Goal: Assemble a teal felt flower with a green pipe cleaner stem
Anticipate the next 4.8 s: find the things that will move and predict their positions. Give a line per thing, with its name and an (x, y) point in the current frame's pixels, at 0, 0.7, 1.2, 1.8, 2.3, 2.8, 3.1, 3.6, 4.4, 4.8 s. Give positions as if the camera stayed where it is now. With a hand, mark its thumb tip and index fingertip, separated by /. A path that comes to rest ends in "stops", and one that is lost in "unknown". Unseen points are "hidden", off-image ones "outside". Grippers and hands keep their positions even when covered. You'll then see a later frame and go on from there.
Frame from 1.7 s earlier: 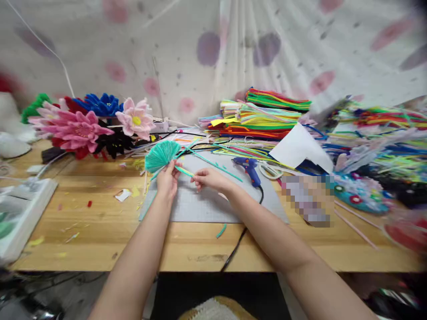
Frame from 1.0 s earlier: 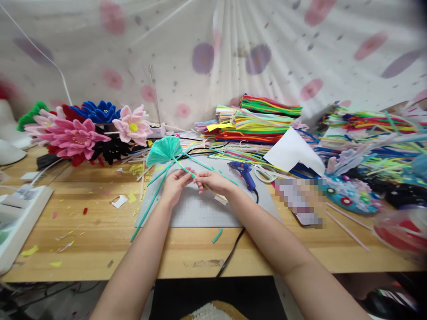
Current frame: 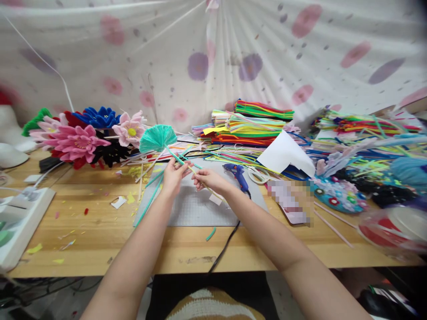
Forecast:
teal pipe cleaner flower with stem: (158, 139) (154, 136) (160, 138) (164, 142) (163, 139) (158, 138) (158, 141) (159, 142) (162, 139) (166, 142)
right hand: (193, 176)/(193, 179) (194, 177)/(191, 180) (201, 178)/(198, 180) (202, 181)/(196, 183) (194, 182)/(192, 182) (195, 177)/(195, 179) (198, 176)/(196, 176) (198, 178)/(199, 179) (196, 180)/(197, 181) (196, 183)/(194, 186)

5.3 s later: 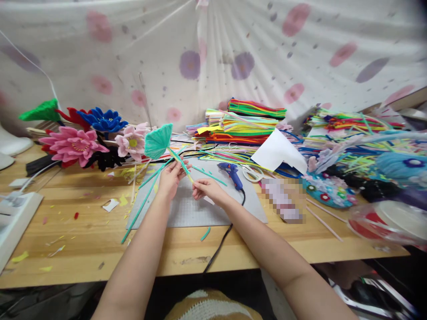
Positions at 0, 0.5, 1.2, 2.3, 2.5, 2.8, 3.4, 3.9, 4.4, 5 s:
teal pipe cleaner flower with stem: (158, 141) (158, 145) (147, 160) (147, 171) (146, 174) (146, 172) (142, 170) (144, 176) stops
blue hot glue gun: (230, 171) (230, 171) (230, 171) (230, 171) (230, 171) (230, 171) (230, 171) (238, 165) (225, 169) (230, 168)
left hand: (182, 161)/(184, 159) (180, 162)/(179, 159) (174, 160)/(172, 164) (180, 170)/(169, 169) (178, 170)/(168, 170) (179, 169)/(168, 170) (177, 165)/(167, 166) (177, 170)/(167, 171) stops
right hand: (190, 183)/(193, 190) (191, 190)/(193, 190) (198, 182)/(197, 185) (194, 176)/(193, 176) (193, 177)/(191, 177) (203, 174)/(205, 180) (234, 182)/(241, 180) (230, 170)/(231, 171) (219, 174)/(219, 175) (222, 170)/(221, 173)

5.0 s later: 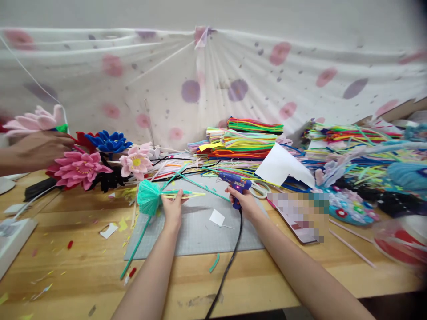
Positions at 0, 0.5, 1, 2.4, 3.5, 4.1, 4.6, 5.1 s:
blue hot glue gun: (236, 184) (233, 183) (225, 187) (231, 189) (215, 195) (217, 191) stops
right hand: (228, 187)/(227, 190) (229, 188)/(226, 190) (219, 192)/(216, 194) (223, 193)/(223, 198) (210, 198)/(212, 208) (212, 196)/(214, 207) (213, 196)/(215, 207) (215, 195)/(217, 205)

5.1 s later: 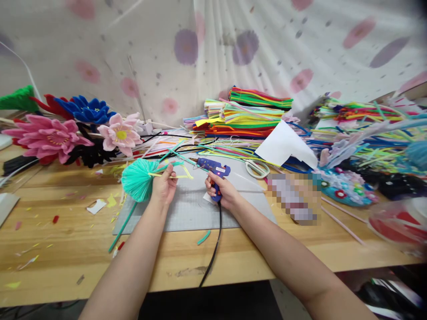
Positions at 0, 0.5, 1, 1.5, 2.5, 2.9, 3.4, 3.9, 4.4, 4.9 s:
left hand: (174, 165)/(167, 166) (174, 164)/(168, 165) (173, 164)/(167, 166) (175, 166)/(172, 169) (177, 168)/(174, 171) stops
right hand: (209, 173)/(210, 184) (213, 171)/(213, 181) (214, 170)/(214, 181) (212, 175)/(214, 178) (211, 180)/(211, 177) stops

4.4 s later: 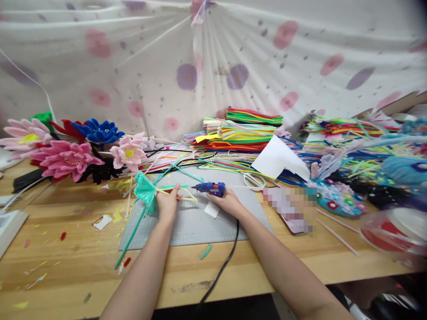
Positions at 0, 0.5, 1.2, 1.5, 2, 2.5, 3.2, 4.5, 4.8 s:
blue hot glue gun: (211, 188) (214, 188) (212, 188) (215, 188) (234, 179) (231, 186) stops
right hand: (208, 195)/(208, 192) (210, 194)/(210, 192) (208, 194)/(209, 193) (210, 193)/(211, 190) (230, 183)/(235, 181) (215, 204)/(217, 199) (204, 182)/(207, 184) (207, 181)/(209, 182) (206, 182)/(207, 181)

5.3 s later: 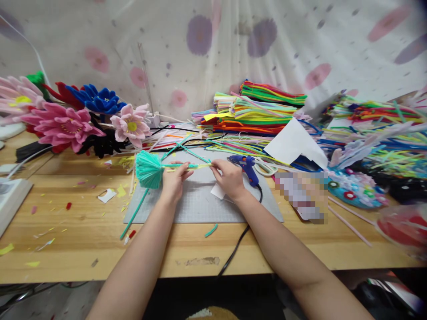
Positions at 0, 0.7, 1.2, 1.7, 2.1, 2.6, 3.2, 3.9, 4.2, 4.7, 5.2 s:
teal pipe cleaner flower with stem: (149, 169) (149, 169) (149, 165) (150, 162) (149, 160) (150, 160) (155, 160) (155, 159) (159, 156) (163, 155) (164, 152)
left hand: (190, 163)/(182, 163) (190, 163)/(183, 163) (188, 163)/(183, 163) (192, 165)/(187, 164) (190, 166)/(181, 161) (192, 165)/(183, 162) (196, 168)/(190, 165) (196, 169)/(192, 160) (197, 169)/(190, 166) (185, 158)/(190, 162) (174, 158)/(176, 158)
right hand: (212, 167)/(209, 166) (211, 167)/(209, 168) (210, 171)/(209, 171) (211, 174)/(209, 175) (208, 177)/(206, 175) (214, 163)/(215, 173) (206, 172)/(205, 173) (204, 175)/(198, 174) (204, 179)/(197, 172) (198, 177)/(196, 182) (195, 179)/(193, 185)

